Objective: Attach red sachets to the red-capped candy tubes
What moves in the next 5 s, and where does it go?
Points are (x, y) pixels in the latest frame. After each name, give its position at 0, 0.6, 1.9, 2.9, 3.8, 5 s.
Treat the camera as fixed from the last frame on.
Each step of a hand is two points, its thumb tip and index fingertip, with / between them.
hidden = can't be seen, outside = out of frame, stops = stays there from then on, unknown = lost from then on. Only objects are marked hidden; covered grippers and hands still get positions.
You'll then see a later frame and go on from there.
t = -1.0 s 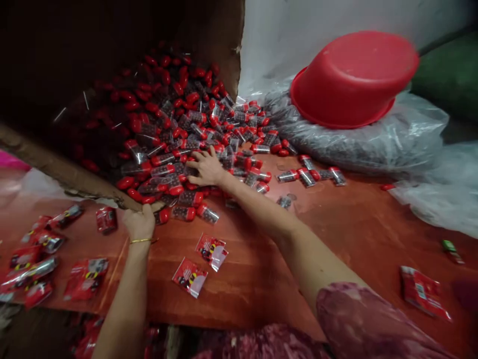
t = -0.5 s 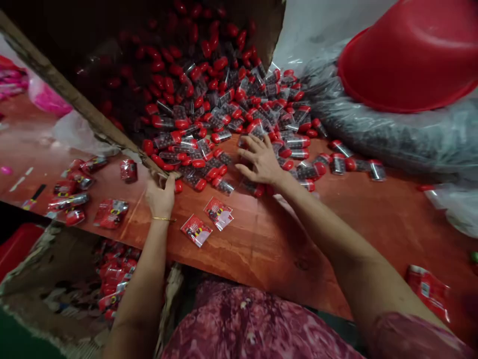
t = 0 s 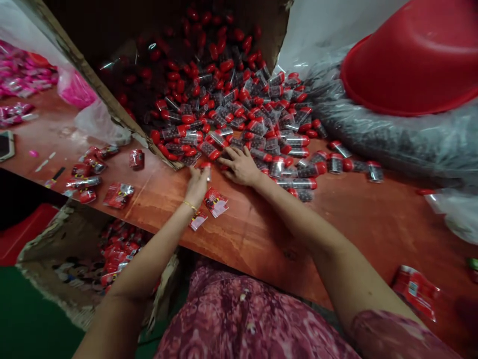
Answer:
red printed sachet: (216, 202) (216, 202) (255, 205) (271, 200) (271, 203) (277, 207)
red-capped candy tube: hidden hidden hidden (323, 203) (314, 203) (302, 230)
heap of red-capped candy tubes: (232, 115) (247, 110) stops
right hand: (224, 172)/(218, 159) (224, 202)/(222, 190) (265, 207)/(261, 200) (278, 200)/(273, 212) (312, 205)/(319, 202) (286, 225)/(283, 229)

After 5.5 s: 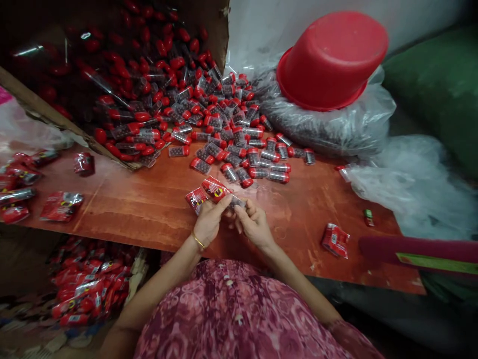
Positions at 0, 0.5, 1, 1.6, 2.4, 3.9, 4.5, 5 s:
red printed sachet: (217, 190) (210, 192) (206, 195) (91, 192) stops
red-capped candy tube: (235, 201) (229, 200) (213, 200) hidden hidden hidden hidden hidden
red-capped candy tube: (244, 177) (244, 177) (244, 177) (246, 182) (249, 185) (249, 185) (250, 200) (256, 215)
left hand: (234, 195)/(234, 202) (225, 194)/(231, 196) (223, 198)/(222, 200) (195, 190)/(196, 186) (219, 189)/(221, 190) (228, 191)/(225, 195) (224, 188)/(222, 191) (227, 190)/(226, 195)
right hand: (236, 207)/(234, 207) (228, 207)/(226, 204) (210, 210)/(221, 212) (245, 190)/(245, 183) (232, 192)/(230, 189) (232, 193)/(227, 200) (252, 206)/(249, 189) (253, 221)/(252, 211)

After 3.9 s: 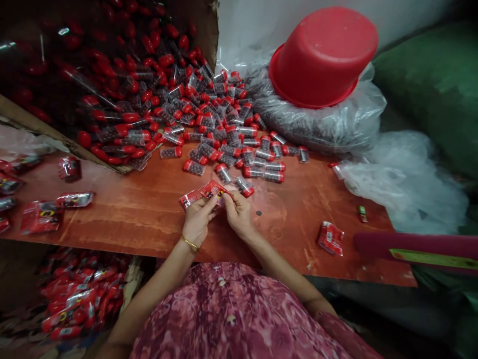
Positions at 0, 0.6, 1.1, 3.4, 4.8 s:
red printed sachet: (215, 191) (216, 194) (218, 197) hidden (94, 208)
red-capped candy tube: (244, 186) (244, 201) (250, 217) hidden hidden
red-capped candy tube: (223, 174) (223, 174) (223, 174) (226, 175) (236, 187)
right hand: (226, 195)/(221, 203) (246, 207)/(244, 190) (247, 223)/(247, 213) (228, 182)/(223, 174) (216, 194)/(219, 189)

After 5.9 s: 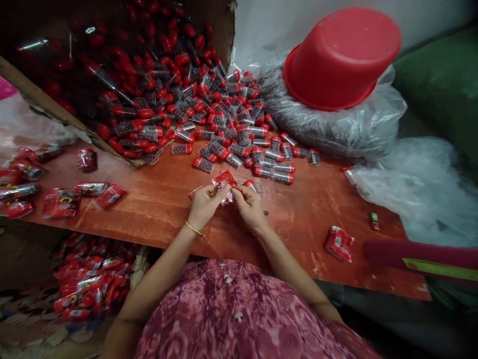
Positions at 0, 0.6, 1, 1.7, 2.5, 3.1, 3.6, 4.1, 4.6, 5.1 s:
red printed sachet: (225, 185) (222, 190) (222, 189) (223, 194) (223, 192) (217, 191) (141, 190) (132, 200) stops
red-capped candy tube: (252, 185) (252, 189) (255, 192) (244, 214) (235, 207) (227, 201) (140, 196) hidden hidden hidden
red-capped candy tube: (203, 165) (203, 165) (203, 165) (203, 165) (203, 165) (203, 165) (203, 165) (241, 178) (244, 182) (244, 182)
left hand: (226, 185)/(224, 195) (224, 187)/(221, 191) (224, 183)/(221, 191) (228, 188)/(226, 198) (236, 199)/(232, 196) (229, 195)/(227, 195) (158, 195)/(153, 198) (216, 190)/(215, 183) (219, 185)/(222, 184) (225, 185)/(224, 199)
right hand: (232, 189)/(231, 199) (240, 197)/(243, 189) (258, 196)/(253, 190) (250, 211)/(240, 215) (243, 205)/(234, 202) (236, 207)/(236, 200) (210, 174)/(211, 166) (243, 183)/(240, 175) (241, 191)/(238, 188) (231, 185)/(234, 199)

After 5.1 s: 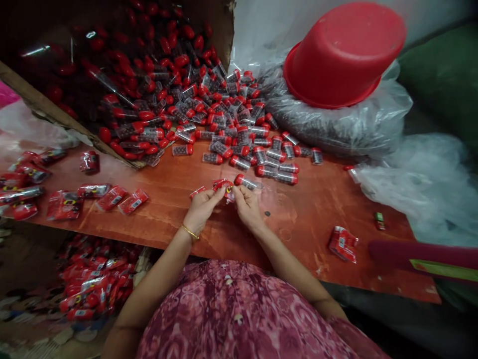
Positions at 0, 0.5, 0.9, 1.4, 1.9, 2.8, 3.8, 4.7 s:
red-capped candy tube: (246, 182) (246, 182) (252, 184) (241, 208) (233, 203) (233, 203) (235, 207) (235, 211)
left hand: (226, 186)/(226, 200) (225, 189)/(222, 193) (221, 181)/(218, 188) (229, 191)/(228, 193) (234, 193)/(230, 191) (237, 191)/(236, 205) (225, 187)/(224, 204) (227, 186)/(223, 194)
right hand: (232, 186)/(236, 200) (240, 191)/(236, 201) (253, 186)/(249, 184) (247, 205)/(238, 208) (240, 205)/(232, 201) (238, 199)/(235, 202) (240, 203)/(236, 206) (245, 210)/(240, 211)

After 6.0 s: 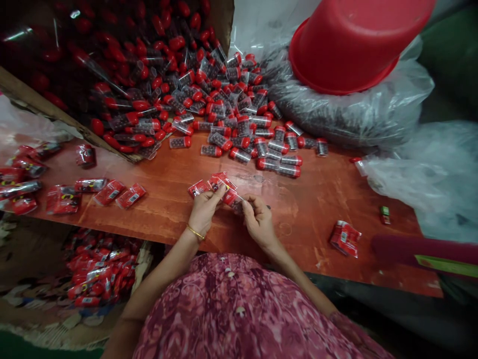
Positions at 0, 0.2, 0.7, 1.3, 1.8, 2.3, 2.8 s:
red printed sachet: (223, 187) (223, 186) (224, 185) (230, 186) (223, 190) (176, 198) (123, 206)
red-capped candy tube: (267, 165) (267, 165) (267, 165) (267, 165) (267, 165) (257, 172) (254, 173)
left hand: (230, 185)/(228, 196) (235, 189)/(231, 195) (239, 194)/(238, 205) (246, 190)/(246, 202) (236, 198)/(237, 202) unknown
right hand: (244, 202)/(240, 202) (243, 199)/(239, 200) (245, 197)/(241, 199) (251, 202)/(245, 198) (235, 202)/(238, 203) (254, 176)/(259, 166) (250, 178)/(254, 168)

